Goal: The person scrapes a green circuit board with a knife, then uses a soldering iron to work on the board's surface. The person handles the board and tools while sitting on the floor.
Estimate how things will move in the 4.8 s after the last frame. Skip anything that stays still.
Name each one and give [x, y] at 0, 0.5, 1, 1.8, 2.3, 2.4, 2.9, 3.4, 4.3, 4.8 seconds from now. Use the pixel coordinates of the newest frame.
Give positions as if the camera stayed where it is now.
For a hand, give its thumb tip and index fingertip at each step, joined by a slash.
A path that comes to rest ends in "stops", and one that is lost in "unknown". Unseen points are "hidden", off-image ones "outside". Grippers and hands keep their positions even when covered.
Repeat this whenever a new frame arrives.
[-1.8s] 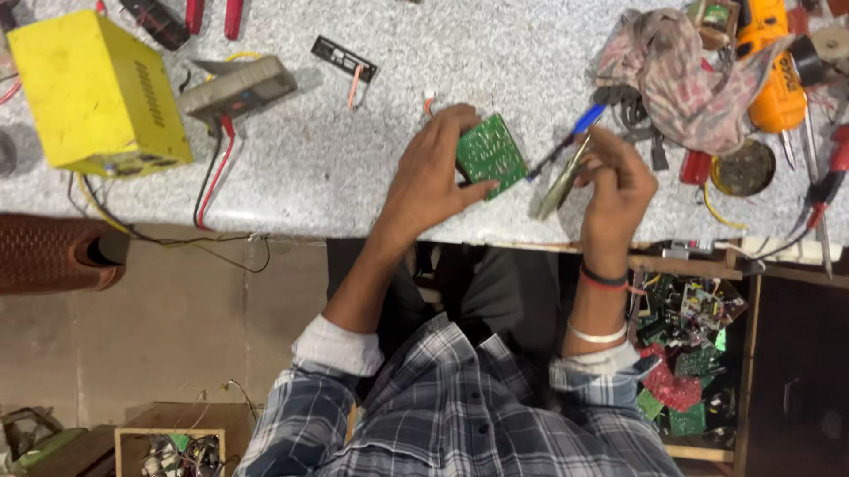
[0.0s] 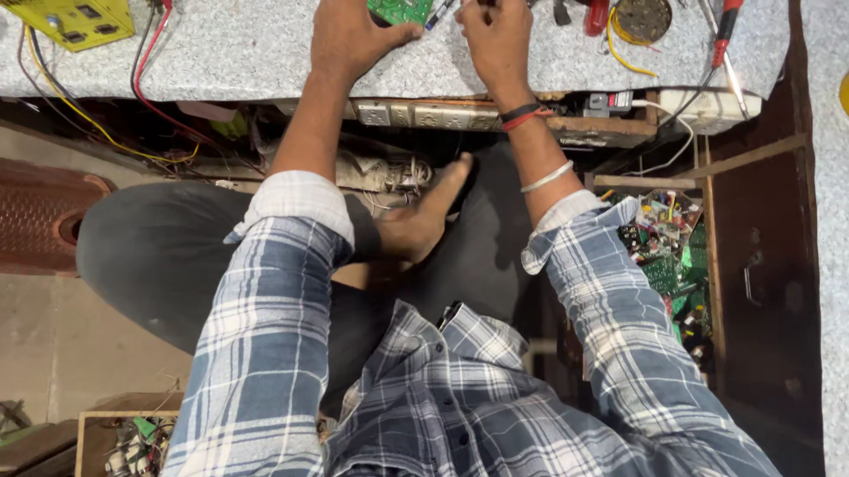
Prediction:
green circuit board: hidden hidden hidden [432, 66] [427, 68] [428, 67] [421, 68] [386, 70] [372, 69] [375, 69]
olive-handled knife: hidden [498, 7] [506, 31] [524, 69] [521, 79] [524, 74] [515, 61] [461, 71] [438, 74] [441, 84]

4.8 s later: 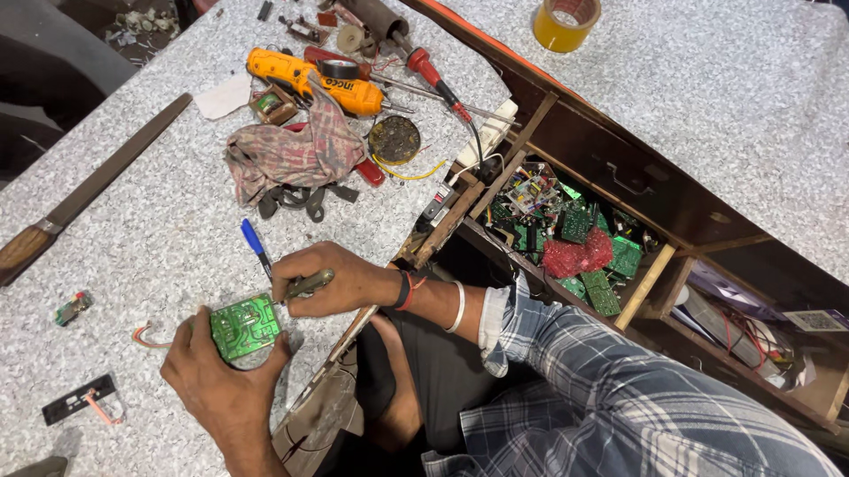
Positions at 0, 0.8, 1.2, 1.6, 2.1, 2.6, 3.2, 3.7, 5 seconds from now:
right hand: [293, 310]/[282, 299] [288, 319]/[272, 310] stops

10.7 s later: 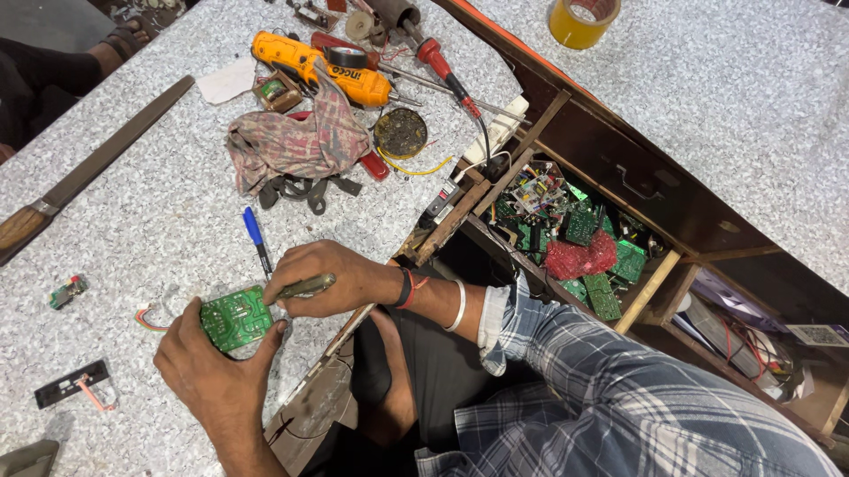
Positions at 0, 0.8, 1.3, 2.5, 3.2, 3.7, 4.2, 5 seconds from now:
green circuit board: [236, 318] [238, 318] [236, 319] [233, 322] [232, 321] [232, 321] [234, 321] [278, 298]
olive-handled knife: [304, 286] [305, 286] [304, 288] [301, 291] [300, 290] [301, 290] [302, 288] [356, 235]
left hand: [285, 330]/[196, 305] [289, 331]/[197, 306] [285, 332]/[195, 305] [284, 334]/[193, 309] [284, 334]/[193, 309] [284, 334]/[193, 309] [285, 333]/[194, 306] [316, 323]/[242, 271]
right hand: [287, 310]/[268, 302] [287, 309]/[268, 301] [287, 310]/[268, 303] [285, 312]/[267, 304] [284, 312]/[266, 305] [284, 312]/[266, 305] [286, 308]/[267, 302] [321, 253]/[313, 255]

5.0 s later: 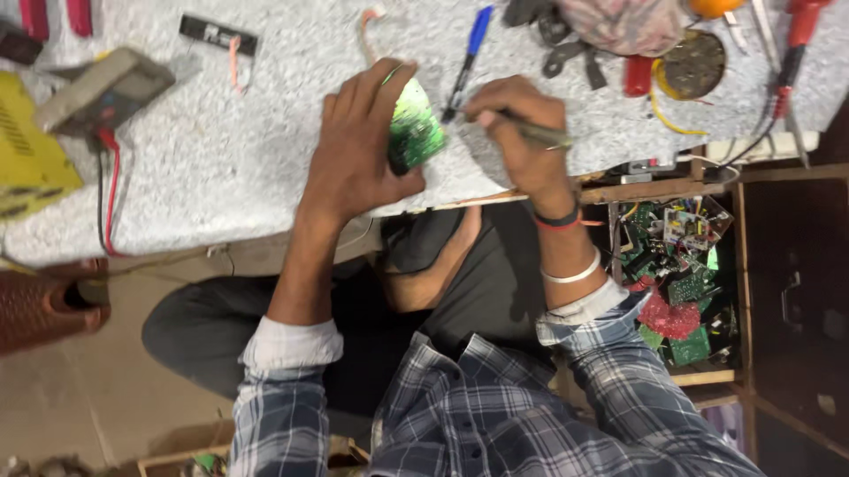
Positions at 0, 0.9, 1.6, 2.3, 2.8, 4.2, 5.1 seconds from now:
green circuit board: [411, 122] [425, 120] [419, 120] [365, 126] [356, 123] stops
olive-handled knife: [528, 130] [523, 135] [514, 139] [440, 142] [431, 142] stops
left hand: [417, 171]/[408, 69] [427, 168]/[428, 68] [438, 166]/[415, 66] [386, 161]/[368, 69] [379, 160]/[359, 67] stops
right hand: [484, 117]/[473, 112] [474, 129]/[465, 129] [462, 133]/[456, 130] [406, 142]/[401, 136] [397, 142]/[394, 133] stops

